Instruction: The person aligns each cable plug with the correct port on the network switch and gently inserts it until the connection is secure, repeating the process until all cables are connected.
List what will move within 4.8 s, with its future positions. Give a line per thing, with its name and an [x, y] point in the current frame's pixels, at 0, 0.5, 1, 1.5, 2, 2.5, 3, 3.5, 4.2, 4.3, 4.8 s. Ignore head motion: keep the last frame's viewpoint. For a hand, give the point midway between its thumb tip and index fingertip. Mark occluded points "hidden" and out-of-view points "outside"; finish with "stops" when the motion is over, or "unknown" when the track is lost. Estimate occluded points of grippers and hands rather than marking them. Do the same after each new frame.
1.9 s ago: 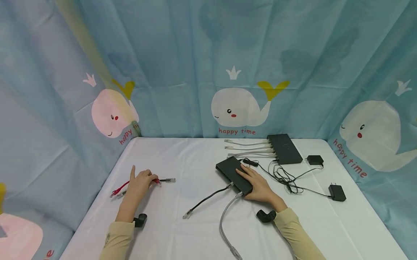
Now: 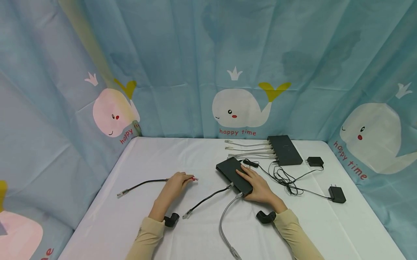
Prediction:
red ethernet cable: [193, 179] [201, 179] [179, 196] [187, 194] [191, 194] stops
left hand: [188, 181] [197, 181] [206, 179] [213, 177] [217, 179] stops

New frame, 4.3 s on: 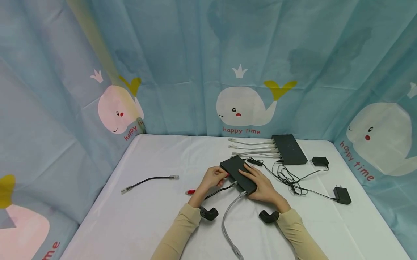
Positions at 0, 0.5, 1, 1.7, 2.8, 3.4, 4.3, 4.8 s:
red ethernet cable: [194, 191] [195, 191] [193, 190] [195, 190] [209, 185] stops
black ethernet cable: [150, 178] [150, 178] [150, 178] [150, 178] [150, 178] [150, 178] [149, 181] [149, 191]
left hand: [223, 176] [223, 175] [224, 174] [223, 175] [204, 174] [183, 173] [170, 179] [174, 175]

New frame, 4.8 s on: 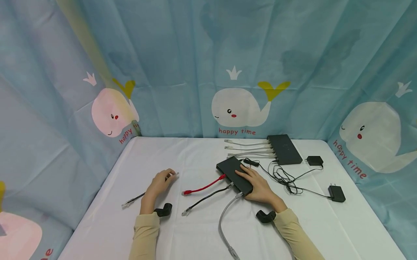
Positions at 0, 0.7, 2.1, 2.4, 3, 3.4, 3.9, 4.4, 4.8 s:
black ethernet cable: [145, 194] [152, 194] [171, 193] [175, 192] [180, 189] stops
left hand: [170, 177] [180, 176] [202, 174] [206, 174] [211, 172] [213, 171] [214, 167] stops

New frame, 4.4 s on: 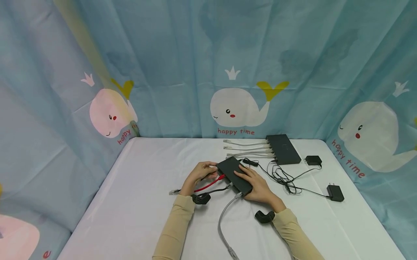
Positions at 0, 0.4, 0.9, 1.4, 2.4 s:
black ethernet cable: [180, 190] [181, 189] [180, 189] [182, 185] [191, 171]

